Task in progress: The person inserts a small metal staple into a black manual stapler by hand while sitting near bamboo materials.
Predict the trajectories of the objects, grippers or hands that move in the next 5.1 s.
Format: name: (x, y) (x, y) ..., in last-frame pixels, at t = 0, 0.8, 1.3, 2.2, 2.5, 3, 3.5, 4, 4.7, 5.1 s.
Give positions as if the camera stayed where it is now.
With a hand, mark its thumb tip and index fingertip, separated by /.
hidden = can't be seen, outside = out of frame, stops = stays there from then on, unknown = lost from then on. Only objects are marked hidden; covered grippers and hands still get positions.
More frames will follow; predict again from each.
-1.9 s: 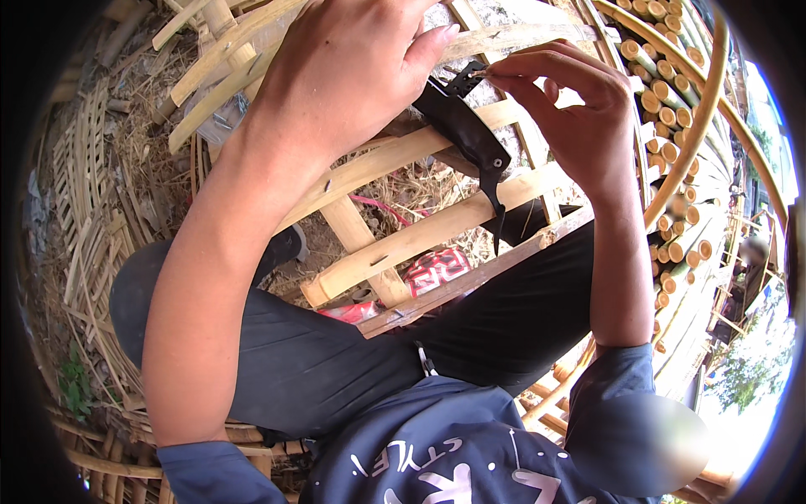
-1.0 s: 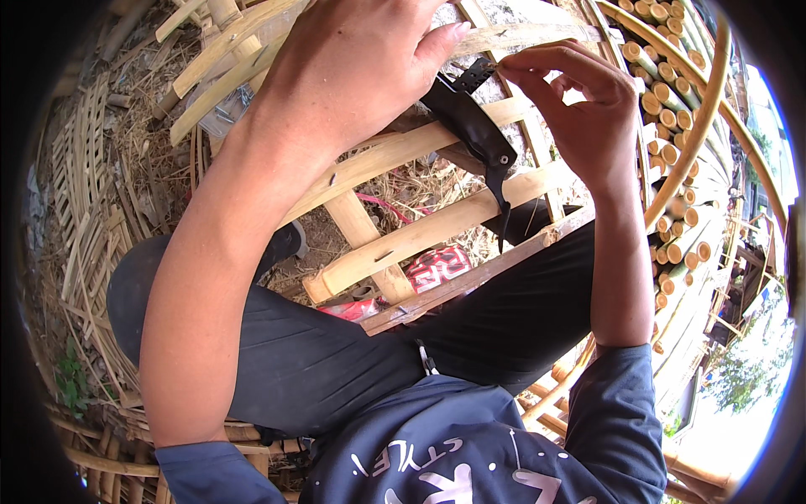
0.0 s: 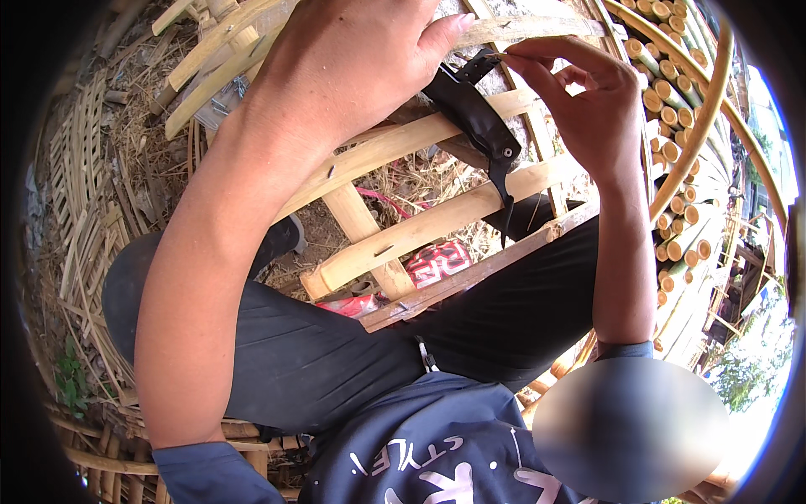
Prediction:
left hand: (462, 22)/outside (466, 21)/outside (472, 27)/(473, 4) (414, 91)/(477, 65) (412, 93)/(482, 65) (403, 100)/(475, 64) (474, 160)/(489, 66) (478, 156)/(488, 67) unknown

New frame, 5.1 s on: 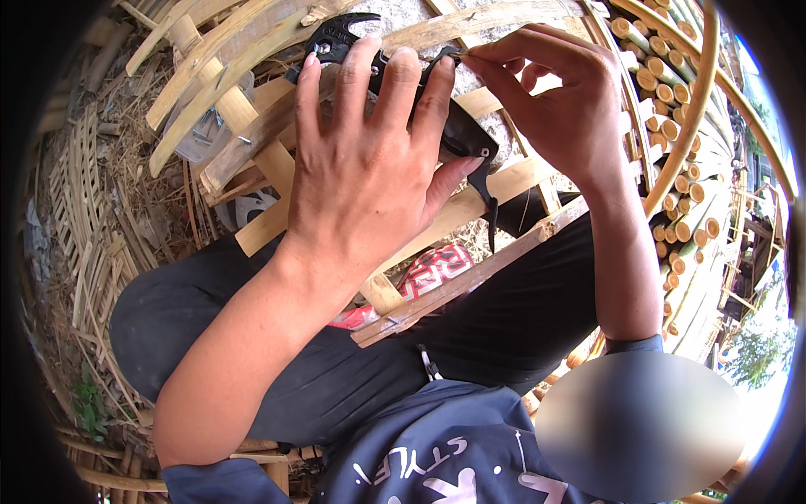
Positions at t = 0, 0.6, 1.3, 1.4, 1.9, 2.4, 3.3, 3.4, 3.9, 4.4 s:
small metal staple: (460, 53) (467, 48) (526, 15) (529, 15) (519, 26) (482, 73) (462, 56) stops
left hand: (457, 156)/(450, 66) (457, 140)/(446, 67) (438, 101)/(445, 47) (437, 102)/(443, 46) (435, 103)/(445, 53) (426, 99)/(425, 36) (431, 105)/(413, 49) (428, 102)/(416, 49) (437, 108)/(409, 54) (430, 105)/(416, 49)
right hand: (474, 64)/(474, 53) (484, 57)/(481, 46) (547, 24)/(547, 24) (549, 23)/(549, 23) (541, 35)/(537, 31) (494, 82)/(493, 74) (477, 67)/(476, 60) (474, 67)/(473, 60) (469, 65)/(471, 46) (471, 65)/(479, 50)

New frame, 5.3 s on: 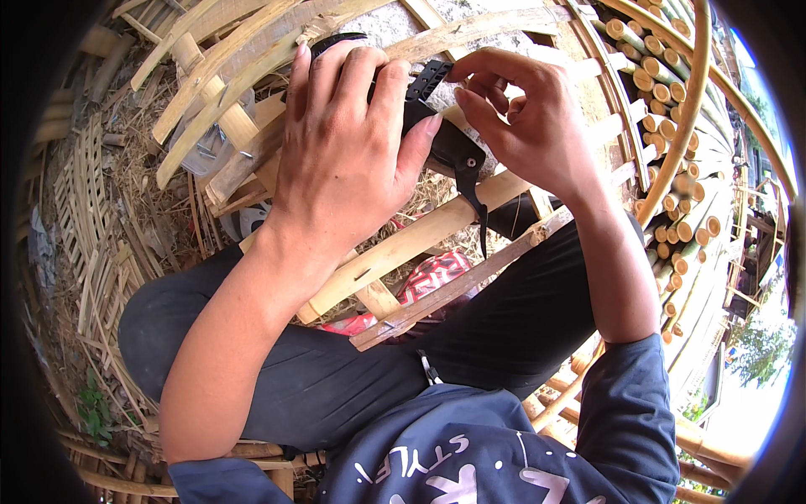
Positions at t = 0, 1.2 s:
left hand: (422, 118)/(401, 64) (331, 80)/(277, 41)
right hand: (465, 97)/(459, 83) (440, 103)/(463, 87)

